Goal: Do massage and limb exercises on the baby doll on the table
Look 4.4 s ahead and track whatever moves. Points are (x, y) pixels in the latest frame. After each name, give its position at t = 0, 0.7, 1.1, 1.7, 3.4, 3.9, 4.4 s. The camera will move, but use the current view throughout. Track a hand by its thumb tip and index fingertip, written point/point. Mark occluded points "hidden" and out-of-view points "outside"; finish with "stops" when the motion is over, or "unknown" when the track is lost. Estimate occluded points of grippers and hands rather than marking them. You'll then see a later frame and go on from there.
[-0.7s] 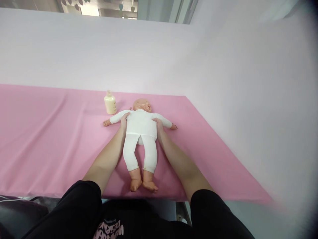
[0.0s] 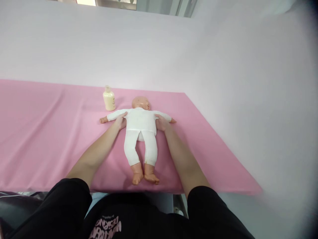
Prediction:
left hand: (133, 111)/(138, 115) (115, 89)/(114, 82) (136, 91)/(137, 84) (145, 101)/(145, 100) unknown
right hand: (154, 118)/(155, 123) (132, 125)/(128, 122) unknown

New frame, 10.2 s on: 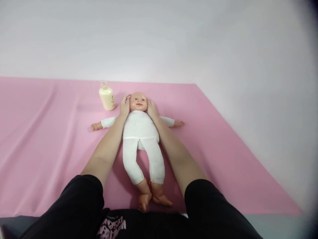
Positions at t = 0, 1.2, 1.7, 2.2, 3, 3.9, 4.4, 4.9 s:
left hand: (129, 95)/(132, 94) (128, 98)/(130, 96) (127, 98)/(132, 100) (138, 101)/(131, 96) (131, 102)/(131, 99) (138, 104)/(131, 98) (134, 102)/(130, 97) (137, 104)/(129, 98)
right hand: (148, 97)/(142, 99) (146, 102)/(144, 100) (147, 100)/(143, 100) (138, 105)/(146, 97) (144, 107)/(142, 102) (143, 104)/(143, 99) stops

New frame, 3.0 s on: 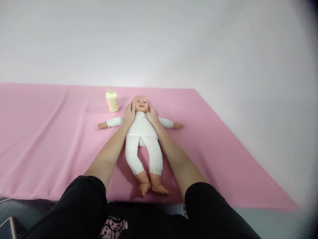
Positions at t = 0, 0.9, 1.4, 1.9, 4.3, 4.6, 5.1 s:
left hand: (134, 104)/(134, 102) (140, 107)/(134, 101) (136, 105)/(133, 101) (140, 106)/(132, 101) (135, 108)/(131, 100) stops

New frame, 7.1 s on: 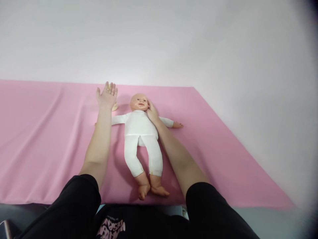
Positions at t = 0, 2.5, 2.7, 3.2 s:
left hand: (98, 87)/(107, 80) (153, 121)/(155, 117) (150, 120)/(153, 116) (142, 122)/(146, 115)

